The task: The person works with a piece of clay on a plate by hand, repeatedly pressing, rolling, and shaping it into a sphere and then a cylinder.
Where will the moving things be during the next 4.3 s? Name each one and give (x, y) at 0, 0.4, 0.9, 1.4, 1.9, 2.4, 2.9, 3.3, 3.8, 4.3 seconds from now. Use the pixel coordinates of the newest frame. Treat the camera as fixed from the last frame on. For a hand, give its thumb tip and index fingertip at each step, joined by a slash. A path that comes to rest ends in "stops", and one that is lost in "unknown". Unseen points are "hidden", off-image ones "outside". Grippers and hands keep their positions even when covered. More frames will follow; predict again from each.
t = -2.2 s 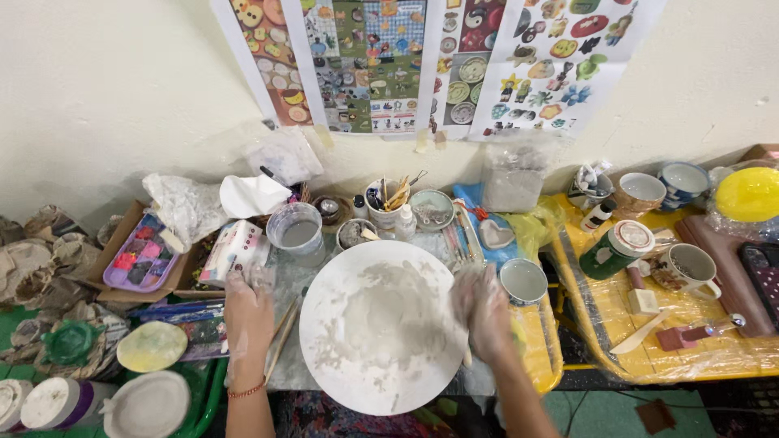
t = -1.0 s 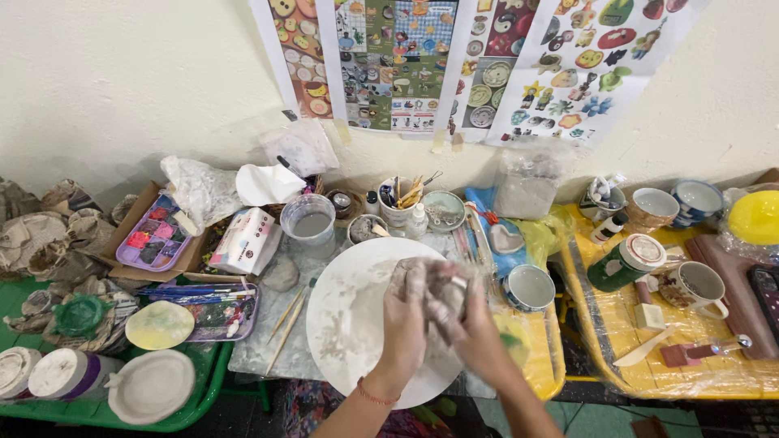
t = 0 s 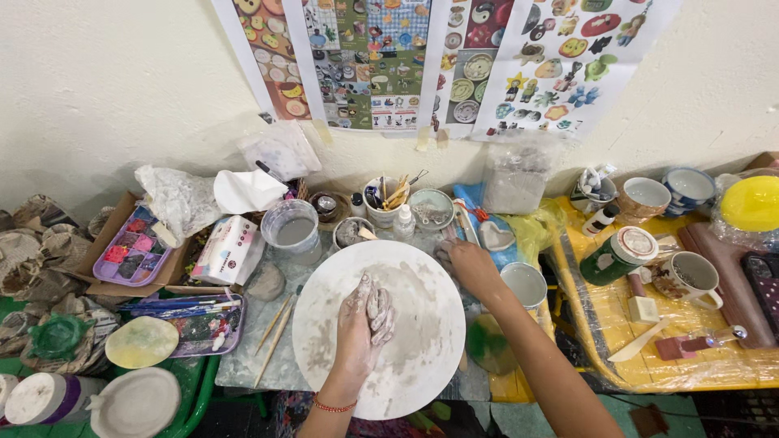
gray lump of clay: (380, 311) (387, 295) (388, 319) (374, 305) (365, 312) (384, 322) (423, 315) (468, 331) (530, 326) (538, 339)
left hand: (363, 280)/(368, 315) (388, 280)/(400, 270) (387, 294)/(390, 331) (368, 289)/(357, 250) (353, 290)/(353, 254) (360, 309)/(367, 266) (441, 313)/(446, 279) (496, 338)/(501, 333) (552, 323)/(562, 319) (565, 328)/(576, 321)
right hand: (444, 260)/(442, 254) (452, 253)/(445, 239) (458, 252)/(457, 241) (460, 253)/(466, 222) (435, 266)/(453, 233) (409, 300)/(376, 266) (542, 283)/(478, 260) (581, 326)/(581, 313) (634, 346)/(657, 327) (569, 332)/(579, 321)

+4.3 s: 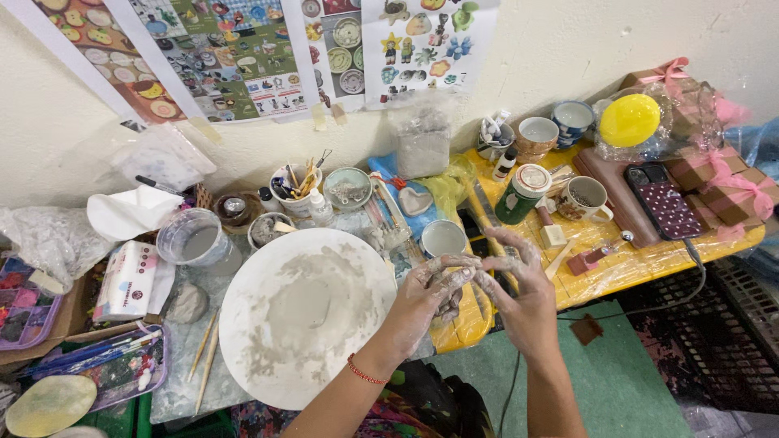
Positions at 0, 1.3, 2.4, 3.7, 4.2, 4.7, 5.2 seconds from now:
gray lump of clay: (446, 292) (375, 290) (354, 319) (342, 300) (403, 273) (389, 301) (371, 312)
left hand: (466, 275)/(477, 266) (376, 268)/(384, 254) (319, 277)/(353, 241) (333, 280)/(344, 285) (294, 335)/(301, 263) (303, 315)/(293, 264) (292, 316)/(303, 271)
right hand: (472, 277)/(479, 265) (489, 153)/(496, 116) (337, 336)/(335, 308) (326, 330)/(341, 268) (382, 279)/(410, 240) (384, 294)/(378, 303) (371, 290)/(363, 307)

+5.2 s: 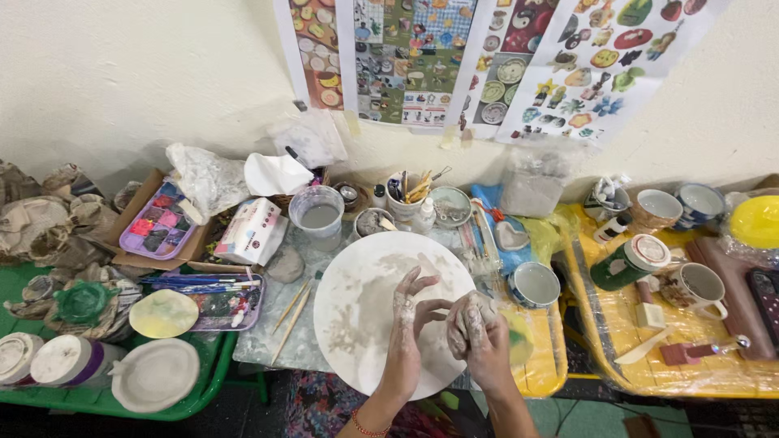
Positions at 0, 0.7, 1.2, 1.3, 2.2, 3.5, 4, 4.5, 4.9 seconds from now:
gray lump of clay: (466, 328) (418, 338) (395, 332) (405, 335) (456, 319) (403, 290) (430, 321) (374, 328) (388, 322)
left hand: (407, 308)/(418, 270) (380, 311)/(430, 326) (373, 300)/(392, 331) (381, 305)/(405, 327) (413, 296)/(440, 279) (425, 282)/(431, 266) (422, 319)/(428, 306) (361, 331)/(366, 324) (305, 322)/(310, 308)
right hand: (472, 307)/(458, 321) (418, 361)/(436, 316) (471, 285)/(459, 246) (467, 279)/(453, 252) (486, 303)/(480, 288) (518, 318)/(512, 294) (435, 327)/(438, 304) (379, 338)/(374, 317) (370, 335)/(362, 296)

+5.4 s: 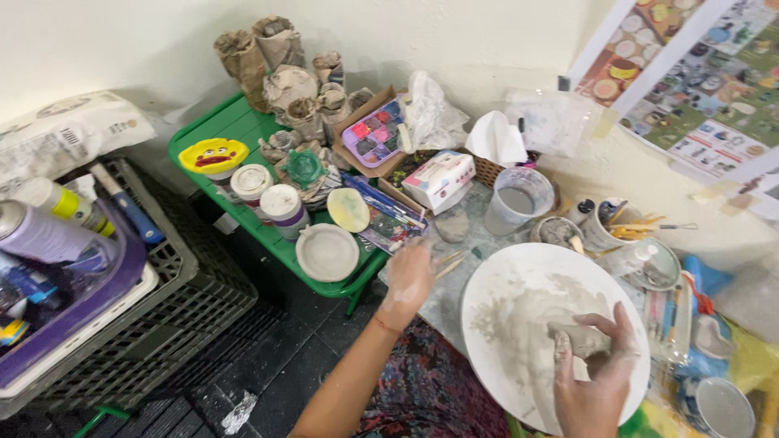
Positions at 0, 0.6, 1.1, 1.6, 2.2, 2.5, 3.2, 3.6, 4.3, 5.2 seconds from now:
gray lump of clay: (582, 342) (537, 351) (545, 359) (562, 375) (548, 381) (554, 380) outside outside outside (612, 381)
left hand: (439, 258)/(434, 243) (523, 334)/(533, 340) (541, 333)/(541, 347) (569, 380)/(568, 376) (555, 369)/(556, 357) (556, 339)/(541, 385) (602, 372)/(610, 328) (652, 404)/(627, 322) (636, 395)/(620, 327) (632, 357)/(648, 422)
right hand: (560, 343)/(612, 309) (540, 345)/(544, 337) (568, 349)/(574, 351) (590, 376)/(587, 378) (735, 397)/(744, 387) (697, 369)/(702, 361) (740, 421)/(708, 421) outside outside (577, 399)/(612, 374)

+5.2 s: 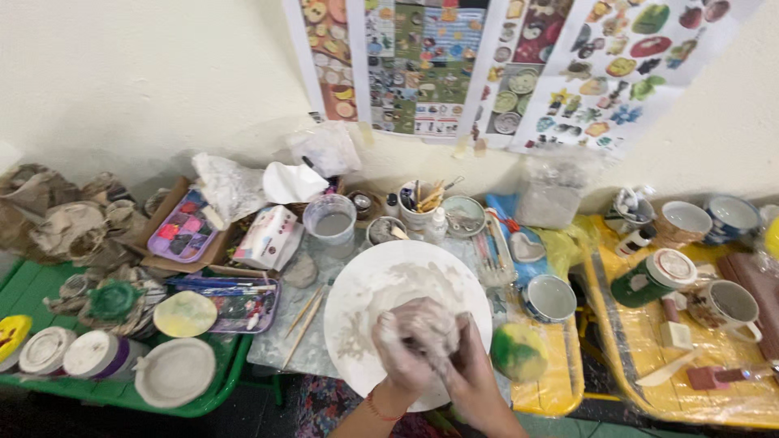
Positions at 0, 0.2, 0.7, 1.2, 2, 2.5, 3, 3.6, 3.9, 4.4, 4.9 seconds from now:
gray lump of clay: (426, 333) (402, 335) (458, 300) (430, 318) (391, 315) (442, 313) (396, 317) (387, 314) (404, 319) (398, 329) (406, 344)
left hand: (390, 317)/(434, 355) (359, 304)/(381, 357) (444, 344)/(443, 274) (405, 301)/(423, 277) (365, 297)/(390, 306) (396, 352)/(412, 303) (354, 300)/(387, 282) (381, 289)/(406, 284) (338, 333)/(344, 285) (352, 298)/(409, 279) (411, 338)/(432, 296)
right hand: (432, 359)/(446, 321) (425, 377)/(434, 329) (465, 270)/(447, 266) (429, 287)/(425, 300) (364, 331)/(400, 279) (472, 287)/(459, 301) (390, 338)/(386, 306) (362, 337)/(387, 274) (413, 310)/(409, 300) (386, 355)/(395, 301) (391, 328)/(383, 299)

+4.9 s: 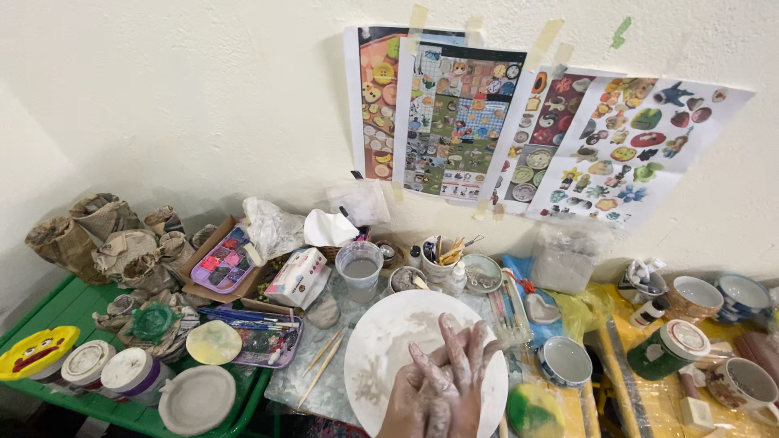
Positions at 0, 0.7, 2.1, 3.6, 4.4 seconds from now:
gray lump of clay: (436, 387) (422, 355) (425, 364) (444, 372) (410, 377)
left hand: (444, 379)/(463, 343) (411, 325)/(428, 327) (357, 331)/(400, 283) (390, 352)/(395, 288) (361, 309)/(373, 262)
right hand: (421, 371)/(414, 342) (407, 374)/(434, 298) (393, 370)/(444, 278) (429, 336)/(457, 262) (388, 375)/(407, 298)

